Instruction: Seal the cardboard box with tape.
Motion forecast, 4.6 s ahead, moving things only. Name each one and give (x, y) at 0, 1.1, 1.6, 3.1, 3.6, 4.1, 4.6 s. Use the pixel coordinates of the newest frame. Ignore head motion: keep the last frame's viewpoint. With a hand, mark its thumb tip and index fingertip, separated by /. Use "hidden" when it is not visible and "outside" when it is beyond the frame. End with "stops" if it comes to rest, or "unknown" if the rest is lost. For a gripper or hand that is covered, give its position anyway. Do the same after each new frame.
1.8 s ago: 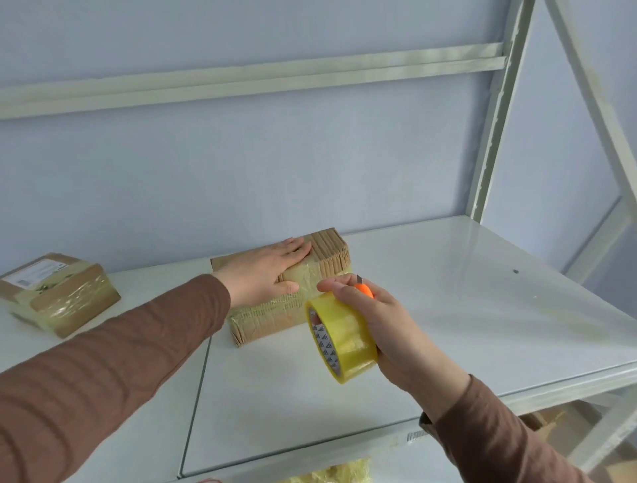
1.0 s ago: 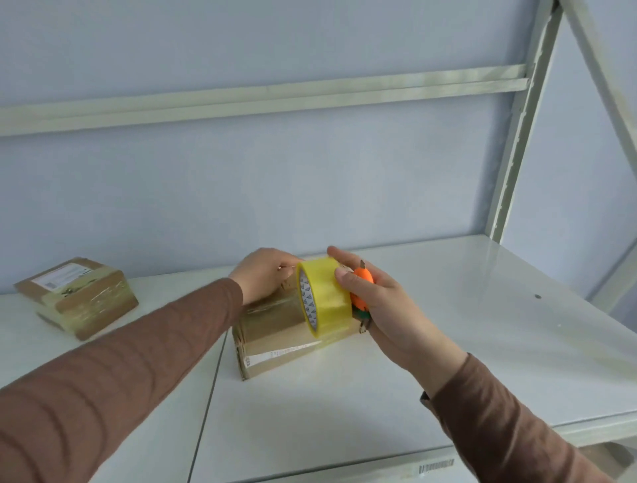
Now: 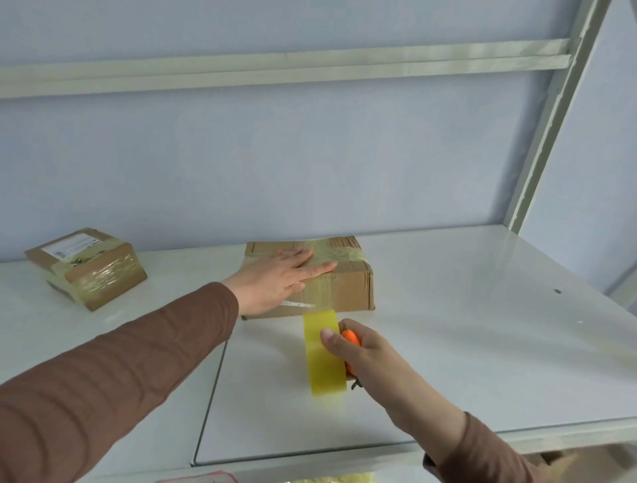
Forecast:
long brown cardboard box: (311, 279) (300, 278) (304, 277) (292, 285) (309, 274) stops
yellow tape roll: (324, 353) (322, 349) (316, 353) (327, 366) (341, 350) (345, 352) (347, 352)
orange carrot-shaped cutter: (350, 344) (333, 285) (337, 252) (353, 338) (362, 309) (365, 315) (369, 318)
left hand: (302, 280)/(331, 258) (320, 305)/(335, 314) (321, 309)/(339, 323) (315, 223)/(324, 228) (322, 236)/(317, 239) (313, 232)/(315, 230) (314, 224)/(299, 231)
right hand: (324, 327)/(341, 352) (331, 286)/(336, 277) (332, 258)/(328, 249) (322, 326)/(313, 305) (336, 302)/(324, 304) (339, 305)/(327, 305) (343, 308)/(331, 307)

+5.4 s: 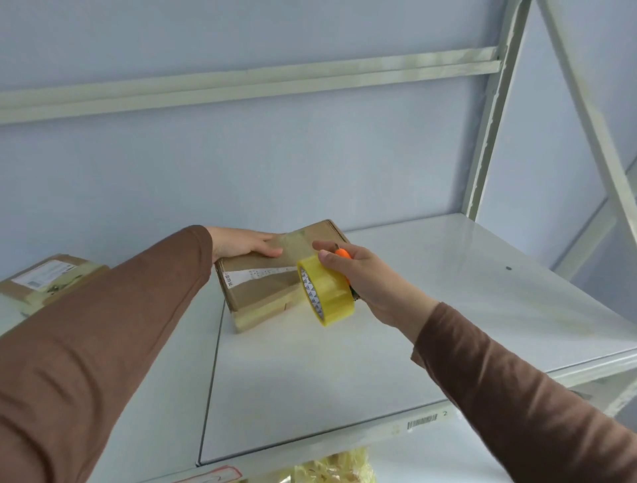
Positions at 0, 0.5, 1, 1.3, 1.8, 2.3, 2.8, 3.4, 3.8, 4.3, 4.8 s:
long brown cardboard box: (283, 276) (273, 287) (276, 278) (277, 279) (276, 297) (280, 296) (270, 287) (270, 281) stops
yellow tape roll: (324, 289) (306, 254) (311, 290) (337, 338) (313, 308) (318, 315) (304, 268) (271, 228) (311, 279) (320, 303) (303, 258)
orange carrot-shaped cutter: (343, 257) (342, 253) (341, 290) (359, 309) (338, 293) (345, 298) (340, 262) (293, 226) (316, 245) (329, 267) (315, 218)
left hand: (284, 255)/(293, 249) (288, 271)/(293, 240) (283, 262)/(300, 239) (280, 256)/(294, 233) (270, 271)/(281, 246) (288, 306)/(292, 251) (283, 271)/(296, 253) (283, 275)/(266, 253) (277, 277)/(263, 234) (280, 275)/(284, 235) (278, 281)/(283, 241)
right hand: (318, 251)/(311, 243) (319, 242)/(312, 227) (314, 282)/(326, 300) (325, 299)/(342, 324) (312, 294)/(308, 296) (319, 298)/(318, 278) (315, 262)/(312, 235) (260, 236)/(269, 197) (293, 263)/(303, 247) (291, 281)/(304, 267) (278, 237)/(290, 220)

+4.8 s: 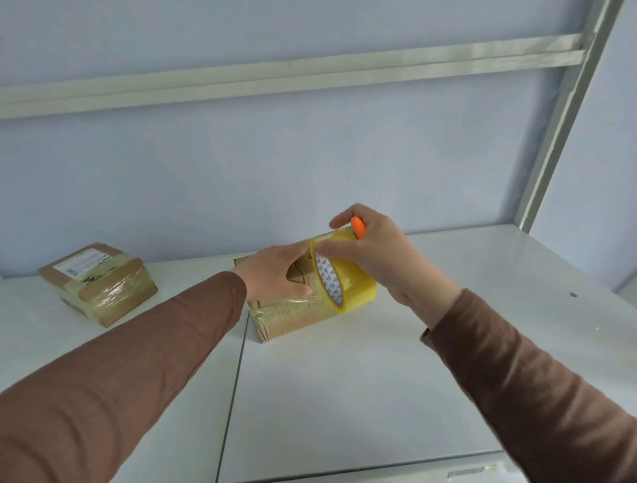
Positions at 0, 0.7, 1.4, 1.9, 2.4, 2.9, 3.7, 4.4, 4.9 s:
long brown cardboard box: (302, 287) (304, 281) (303, 273) stops
yellow tape roll: (342, 272) (344, 322) (326, 336) (326, 337) (327, 339) (326, 337) (247, 382) (161, 385) (155, 381)
orange carrot-shaped cutter: (358, 228) (365, 299) (347, 311) (364, 270) (331, 271) (328, 241) (272, 310) (215, 379) (228, 387)
left hand: (310, 289)/(318, 246) (310, 275)/(331, 244) (293, 263)/(302, 222) (327, 295)/(334, 305) (322, 295)/(337, 301) (322, 295)/(334, 302) (269, 327)/(283, 335) (217, 391)/(204, 315) (289, 272)/(283, 244)
right hand: (316, 247)/(330, 228) (332, 305)/(336, 284) (323, 306)/(321, 297) (354, 275)/(368, 262) (329, 275)/(333, 267) (327, 245)/(320, 233) (251, 319)/(271, 306) (216, 364)/(222, 351) (328, 245)/(329, 244)

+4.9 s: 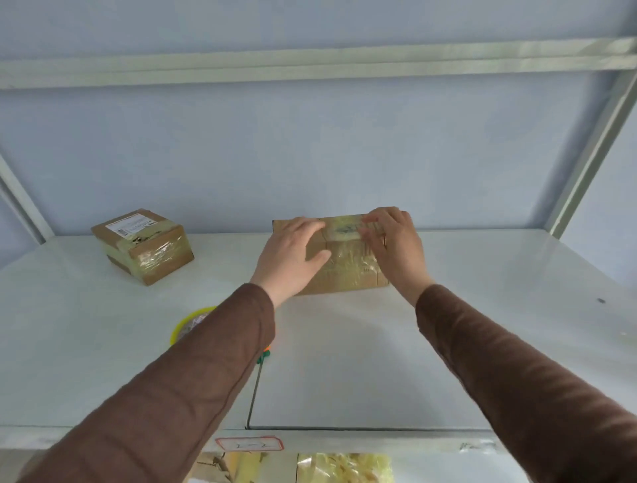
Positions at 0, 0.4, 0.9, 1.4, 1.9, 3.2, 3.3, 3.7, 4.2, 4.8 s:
long brown cardboard box: (336, 254) (335, 252) (335, 252) (339, 254) (340, 257) (359, 295) (363, 308) (358, 317) (365, 306) (365, 311)
left hand: (326, 248)/(322, 222) (341, 240)/(334, 241) (343, 251)/(334, 241) (324, 253)/(332, 236) (336, 249)/(334, 216) (297, 286)/(298, 263) (297, 304)/(302, 282) (330, 295)/(288, 258) (309, 271)/(297, 265) (354, 294)/(346, 259)
right hand: (365, 227)/(365, 227) (353, 240)/(363, 240) (355, 255)/(362, 238) (381, 245)/(379, 241) (346, 250)/(342, 214) (423, 272)/(422, 261) (426, 294)/(422, 266) (389, 291)/(421, 262) (420, 277)/(438, 254) (394, 287)/(396, 261)

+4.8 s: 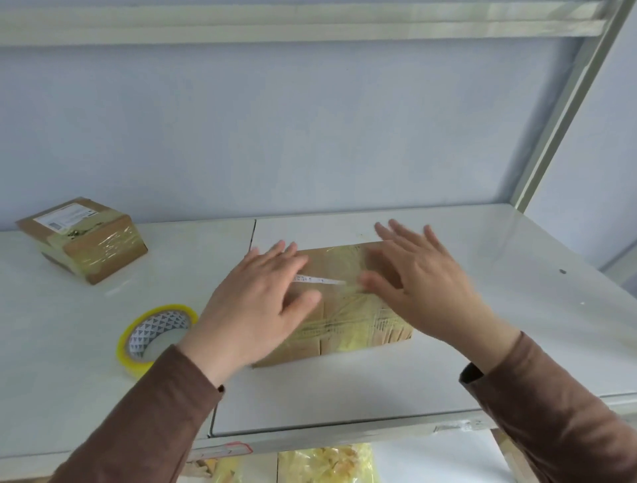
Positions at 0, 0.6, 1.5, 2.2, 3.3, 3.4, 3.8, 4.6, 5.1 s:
long brown cardboard box: (328, 304) (336, 309) (341, 316) (346, 292) (317, 309) stops
yellow tape roll: (157, 342) (157, 342) (157, 342) (157, 342) (160, 388) (167, 396) outside hidden hidden
orange carrot-shaped cutter: (223, 348) (223, 348) (223, 348) (223, 348) (221, 335) (220, 337) (270, 347) outside outside
left hand: (318, 285)/(309, 245) (302, 269)/(295, 224) (284, 293)/(267, 265) (326, 290)/(302, 266) (223, 337)/(217, 334) (232, 337)/(226, 337) (287, 334)/(285, 332) (306, 287)/(292, 315) (322, 185)/(323, 200)
right hand: (361, 275)/(364, 245) (355, 282)/(361, 226) (373, 284)/(384, 255) (350, 251)/(353, 230) (223, 339)/(229, 338) (213, 326)/(238, 333) (266, 300)/(297, 313) (308, 422)/(321, 337) (330, 429)/(317, 384)

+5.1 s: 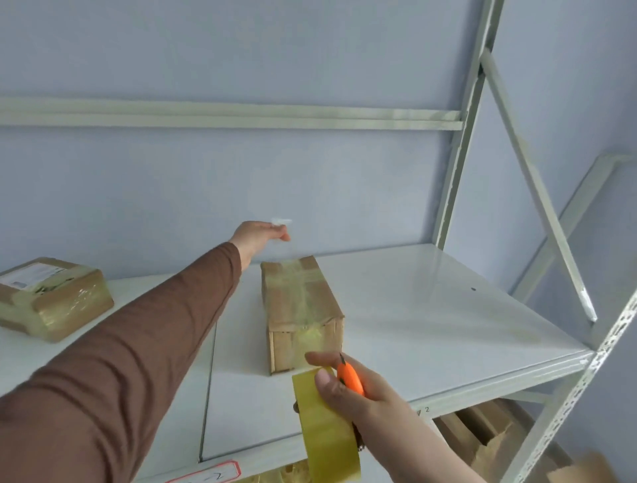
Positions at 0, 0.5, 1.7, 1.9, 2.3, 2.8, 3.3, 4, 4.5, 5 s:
long brown cardboard box: (301, 313) (306, 300) (308, 292) (302, 290) (278, 242) (268, 228) (260, 222) (253, 256) (246, 268) (252, 261)
yellow tape roll: (325, 426) (331, 360) (331, 374) (327, 362) (300, 197) (272, 166) (292, 280) (275, 262) (265, 240) (299, 310)
orange carrot-shaped cutter: (349, 379) (348, 336) (346, 336) (344, 330) (334, 181) (285, 167) (291, 264) (281, 241) (281, 253) (306, 294)
left hand: (288, 226)/(290, 237) (294, 253)/(286, 260) (297, 334)/(314, 283) (302, 318)/(318, 284) (284, 209)/(290, 216) (274, 219)/(273, 199) (267, 217)/(273, 189) (241, 232)/(251, 214) (251, 260)/(273, 258) (267, 275)/(279, 258)
right hand: (319, 373)/(305, 355) (319, 333)/(316, 320) (322, 331)/(317, 327) (318, 322)/(314, 314) (308, 175)/(308, 154) (269, 168)/(278, 135) (284, 267)/(279, 236) (261, 236)/(274, 218) (260, 249)/(286, 217) (297, 304)/(295, 284)

